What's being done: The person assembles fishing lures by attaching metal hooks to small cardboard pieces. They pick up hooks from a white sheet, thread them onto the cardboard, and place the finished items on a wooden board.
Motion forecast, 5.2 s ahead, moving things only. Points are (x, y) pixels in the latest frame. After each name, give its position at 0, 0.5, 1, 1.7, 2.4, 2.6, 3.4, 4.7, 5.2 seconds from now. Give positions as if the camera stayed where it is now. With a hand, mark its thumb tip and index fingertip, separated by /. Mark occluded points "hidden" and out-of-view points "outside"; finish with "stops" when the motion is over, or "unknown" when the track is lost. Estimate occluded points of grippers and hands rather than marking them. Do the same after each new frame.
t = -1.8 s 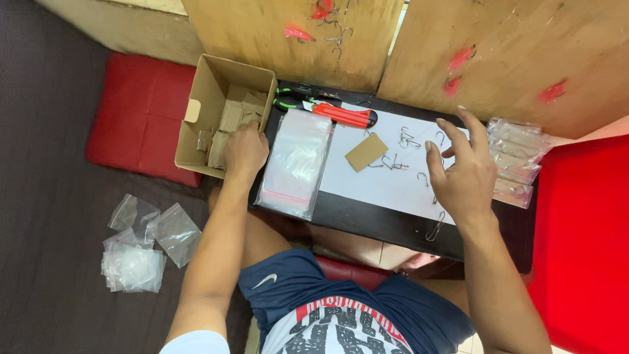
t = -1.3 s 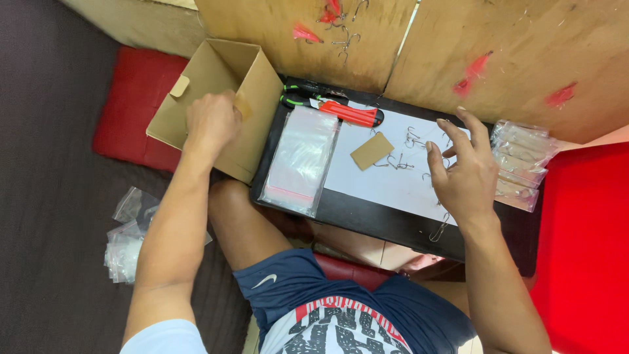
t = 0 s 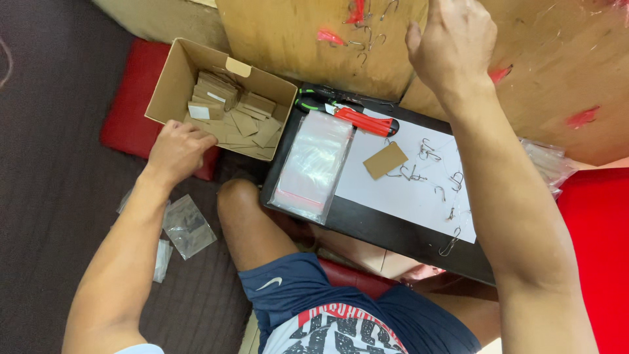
fishing hooks tied on a line: (434, 180) (434, 180) (434, 180) (434, 180) (434, 180) (434, 180) (466, 186) (454, 164) (458, 162)
left hand: (194, 149)/(207, 147) (216, 140)/(220, 142) (283, 66)/(283, 46) outside (274, 20)/outside (388, 144)/(390, 133) (434, 205)/(430, 200) (450, 185)/(454, 182) (440, 162)/(449, 158)
right hand: (413, 26)/(435, 9) (411, 47)/outside (446, 83)/(465, 38) (546, 159)/(572, 135) (508, 183)/(515, 172) (491, 204)/(493, 195) (473, 223)/(478, 223) (454, 169)/(455, 166) (456, 163)/(458, 160)

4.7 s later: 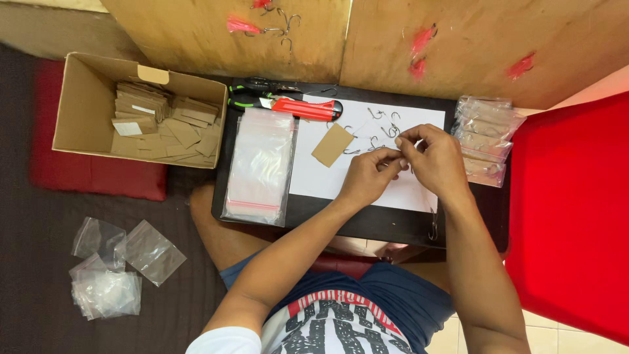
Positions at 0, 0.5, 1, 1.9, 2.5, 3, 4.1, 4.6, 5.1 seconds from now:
small brown cardboard card: (332, 145) (332, 145) (331, 145) (330, 145) (340, 176) (381, 191) (386, 188) (371, 160) (373, 154)
fishing hooks tied on a line: (393, 144) (396, 143) (395, 150) (381, 145) (379, 146) (379, 145) (378, 147) (399, 155) (399, 150)
left hand: (400, 162)/(404, 157) (386, 139)/(394, 134) (355, 112)/(357, 111) (325, 163)/(319, 136) (332, 181)/(330, 171) (372, 195)/(371, 182) (379, 184)/(379, 163) (363, 156)/(362, 136) (360, 156)/(351, 142)
right hand: (401, 143)/(403, 140) (402, 137)/(404, 134) (488, 127)/(490, 134) (405, 148)/(400, 147) (395, 164)/(395, 155) (395, 171)/(387, 167) (389, 180)/(381, 180) (387, 186)/(375, 172) (384, 178)/(388, 175)

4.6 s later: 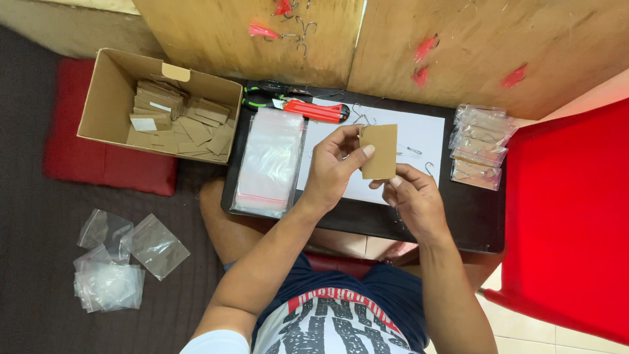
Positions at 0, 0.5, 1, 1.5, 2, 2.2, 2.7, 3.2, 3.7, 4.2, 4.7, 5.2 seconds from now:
small brown cardboard card: (378, 151) (380, 149) (370, 178) (355, 202) (371, 191) (371, 189) (370, 190) (378, 178) (388, 174) (388, 172) (387, 176) (382, 175)
fishing hooks tied on a line: (403, 150) (403, 147) (389, 144) (385, 144) (385, 145) (385, 144) stops
left hand: (371, 148)/(370, 131) (368, 148)/(360, 136) (332, 161)/(346, 146) (374, 188)/(372, 191) (375, 174)/(377, 179) (374, 175)/(376, 178) (373, 178)/(373, 177) (373, 166)/(372, 165) (374, 162)/(382, 156) (386, 183)/(382, 173) (386, 174)/(384, 173) (380, 162)/(381, 173)
right hand: (392, 179)/(381, 167) (388, 173)/(392, 171) (400, 178)/(397, 177) (402, 192)/(382, 188) (402, 178)/(397, 179) (401, 176)/(399, 178) (403, 176)/(396, 171) (397, 180)/(394, 163) (404, 165)/(398, 162) (406, 160)/(400, 157) (401, 162)/(396, 162) (394, 168)/(391, 168)

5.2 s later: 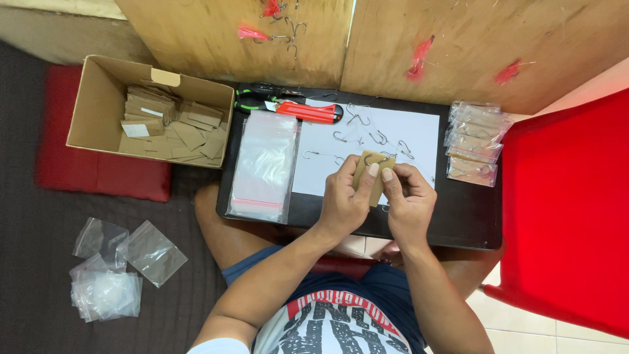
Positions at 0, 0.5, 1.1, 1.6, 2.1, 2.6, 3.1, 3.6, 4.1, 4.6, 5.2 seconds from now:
small brown cardboard card: (374, 177) (374, 178) (362, 151) (367, 151) (372, 171) (362, 164) (359, 163) (363, 166) (363, 175) stops
fishing hooks tied on a line: (378, 142) (378, 142) (384, 147) (389, 149) (384, 147) (383, 146) (385, 144) (379, 143) stops
left hand: (371, 165)/(373, 175) (370, 165)/(372, 180) (358, 136)/(365, 144) (362, 139)/(366, 144) (365, 173)/(369, 165) (360, 164)/(359, 159) (355, 164)/(352, 159) (355, 173)/(357, 172) (352, 180)/(356, 183) (354, 189)/(356, 190) (358, 189)/(358, 191)
right hand: (387, 169)/(383, 169) (392, 170)/(382, 169) (378, 173)/(376, 161) (375, 170)/(372, 172) (382, 182)/(384, 182) (403, 168)/(403, 163) (401, 163)/(396, 163) (397, 168)/(398, 164) (404, 181)/(400, 180) (394, 182)/(393, 179) (393, 171)/(394, 170)

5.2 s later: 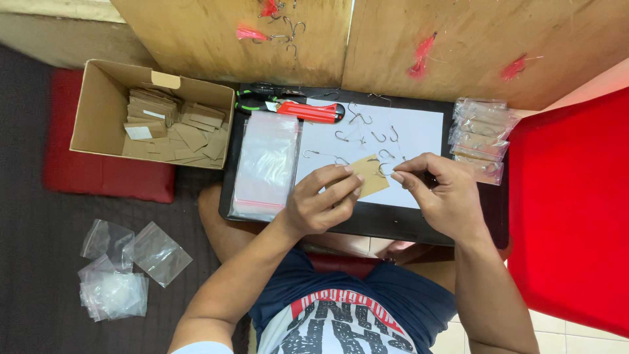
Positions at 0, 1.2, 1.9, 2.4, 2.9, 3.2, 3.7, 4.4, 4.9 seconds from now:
small brown cardboard card: (367, 176) (366, 181) (372, 152) (385, 131) (375, 150) (369, 155) (364, 136) (336, 117) (334, 123)
fishing hooks tied on a line: (383, 148) (375, 156) (384, 161) (391, 159) (383, 177) (380, 177) (379, 166) (370, 144) (375, 145)
left hand: (360, 192)/(360, 193) (355, 193)/(358, 196) (368, 162)/(368, 172) (390, 151)/(380, 150) (388, 131)/(387, 130) (382, 133)/(379, 140) (371, 105)/(370, 113) (335, 80)/(337, 91) (333, 91)/(335, 101)
right hand: (396, 172)/(397, 171) (404, 180)/(398, 183) (399, 145)/(399, 143) (405, 127)/(408, 122) (397, 129)/(401, 126) (395, 138)/(396, 122) (399, 182)/(397, 160) (347, 206)/(353, 204) (411, 154)/(413, 150)

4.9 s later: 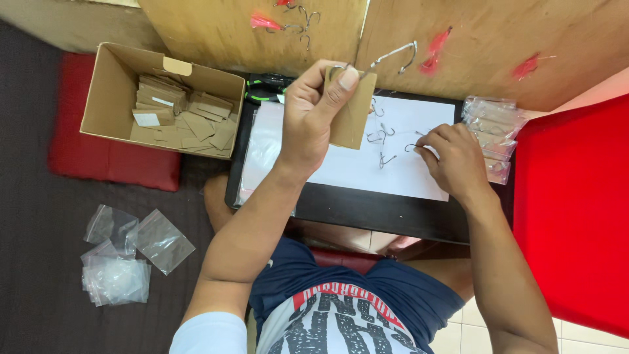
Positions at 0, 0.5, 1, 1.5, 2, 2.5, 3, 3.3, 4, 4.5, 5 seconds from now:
small brown cardboard card: (350, 108) (383, 138) (386, 145) (378, 142) (380, 144) (382, 149) (373, 152) (376, 151) (369, 149) (360, 152) (355, 155)
fishing hooks tied on a line: (385, 136) (408, 147) (410, 150) (403, 149) (403, 148) (403, 151) (399, 155) (398, 154) (393, 154) stops
left hand: (351, 75)/(351, 86) (393, 115)/(391, 118) (398, 132)/(396, 128) (391, 130)/(377, 141) (389, 127)/(387, 130) (393, 137)/(389, 135) (385, 136)/(380, 136) (388, 143)/(384, 137) (384, 135)/(381, 131) (376, 144)/(374, 142) (373, 144)/(370, 147)
right hand: (418, 148)/(420, 144) (433, 114)/(455, 79) (425, 110)/(427, 121) (413, 110)/(418, 120) (404, 111)/(409, 117) (409, 125)/(404, 131) (404, 125)/(400, 125) (405, 126)/(398, 127) (410, 117)/(406, 124) (423, 118)/(406, 126) (403, 133)/(403, 139)

